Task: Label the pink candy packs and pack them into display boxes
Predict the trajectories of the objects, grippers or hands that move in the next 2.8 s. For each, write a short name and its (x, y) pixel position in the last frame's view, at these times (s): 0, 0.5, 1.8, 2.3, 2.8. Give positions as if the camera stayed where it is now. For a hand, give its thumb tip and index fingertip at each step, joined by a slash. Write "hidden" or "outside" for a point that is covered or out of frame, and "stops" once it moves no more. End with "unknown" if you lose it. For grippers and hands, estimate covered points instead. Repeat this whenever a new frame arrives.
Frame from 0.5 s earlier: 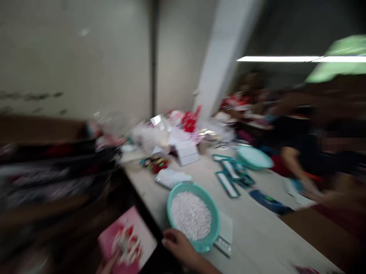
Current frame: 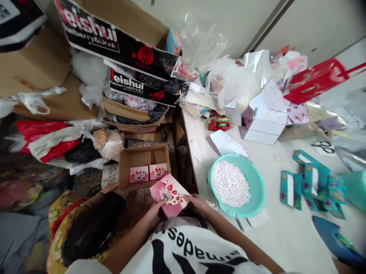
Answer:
pink strawberry display box: (170, 195) (167, 196) (154, 166) (154, 167) (153, 169)
left hand: (167, 198)/(166, 199) (165, 197)/(158, 190) (154, 168)/(153, 168) (150, 167)/(149, 169) (150, 168)/(147, 167)

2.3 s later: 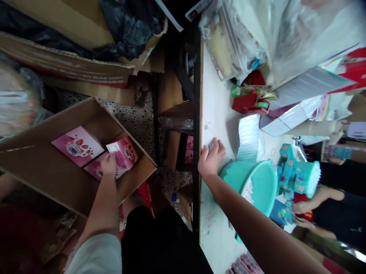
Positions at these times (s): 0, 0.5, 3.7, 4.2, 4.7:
left hand: (114, 153)/(113, 154) (115, 154)/(110, 152) outside (210, 273)/outside outside/(217, 273)

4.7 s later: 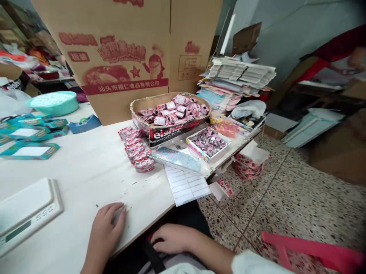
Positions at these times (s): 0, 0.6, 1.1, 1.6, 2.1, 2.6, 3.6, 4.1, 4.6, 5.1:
holographic label sheet: (176, 158) (174, 172) (123, 209) (109, 241) (115, 235) (114, 235) (111, 239) (110, 234) (102, 229) (107, 220)
left hand: (125, 212)/(123, 208) (120, 214)/(123, 205) (80, 220)/(90, 208) (70, 227)/(92, 211) (114, 201)/(116, 194) (117, 198)/(119, 196) (117, 207)/(120, 203) (104, 212)/(114, 208) outside (82, 254)/(83, 240)
right hand: (159, 255)/(155, 250) (182, 193)/(173, 191) (106, 217)/(87, 209) (120, 190)/(111, 189) (124, 192)/(120, 191) (126, 191)/(124, 189) (124, 190)/(129, 194) (142, 203)/(128, 200) (130, 201)/(132, 206) (129, 195)/(123, 192)

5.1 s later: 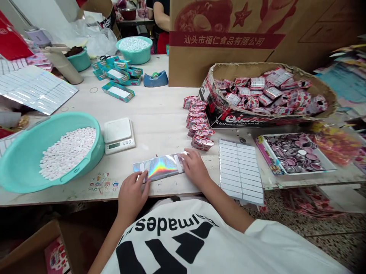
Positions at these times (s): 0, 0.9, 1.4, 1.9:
holographic label sheet: (159, 167) (158, 175) (151, 163) (136, 175)
left hand: (147, 181)/(147, 173) (138, 176)/(132, 171) (125, 154)/(136, 146) (150, 152)/(151, 152)
right hand: (183, 161)/(178, 156) (152, 174)/(149, 163) (147, 154)/(147, 153) (171, 161)/(175, 146)

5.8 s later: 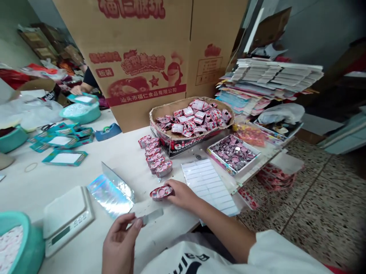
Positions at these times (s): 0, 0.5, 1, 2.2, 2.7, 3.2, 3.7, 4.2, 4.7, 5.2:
holographic label sheet: (112, 191) (112, 191) (112, 191) (112, 191) (112, 191) (112, 190) (112, 193) (82, 240) (108, 247) (84, 216)
pink oval candy pack: (161, 193) (161, 203) (159, 204) (160, 204) (160, 204) (153, 211) stops
small holographic label strip: (150, 218) (161, 206) (160, 205) (161, 204) (160, 204) (159, 204) (159, 204) hidden hidden hidden
left hand: (138, 218)/(131, 216) (151, 209)/(144, 208) (153, 207)/(147, 209) (156, 204)/(154, 208) (159, 203)/(159, 198) (128, 214)/(120, 206) (86, 232)/(95, 227) (55, 266)/(4, 271) (62, 260)/(74, 248) (83, 258)/(61, 256)
right hand: (167, 197)/(164, 188) (170, 201)/(167, 197) (164, 208)/(165, 200) (168, 198)/(165, 199) (165, 199)/(161, 198) (180, 182)/(175, 179) (146, 208)/(139, 184) (110, 215)/(96, 214) (117, 226)/(118, 221) (105, 202)/(110, 215)

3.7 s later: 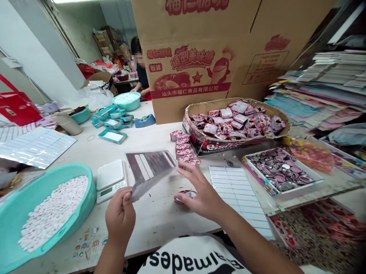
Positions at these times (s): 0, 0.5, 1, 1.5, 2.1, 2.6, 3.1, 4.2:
holographic label sheet: (150, 170) (132, 197) (149, 211) (135, 181) (153, 171) (162, 190) (152, 206) (173, 198)
left hand: (131, 194)/(136, 193) (121, 206)/(100, 195) (120, 206)/(128, 201) (136, 210)/(126, 201) (149, 201)/(124, 180) (153, 205)/(143, 183) (152, 198)/(155, 197) (163, 193)/(168, 182)
right hand: (179, 192)/(176, 170) (152, 187)/(141, 182) (155, 198)/(155, 195) (151, 175)/(152, 187) (161, 172)/(157, 170) (166, 159)/(164, 165) (168, 163)/(162, 166) (181, 193)/(172, 182)

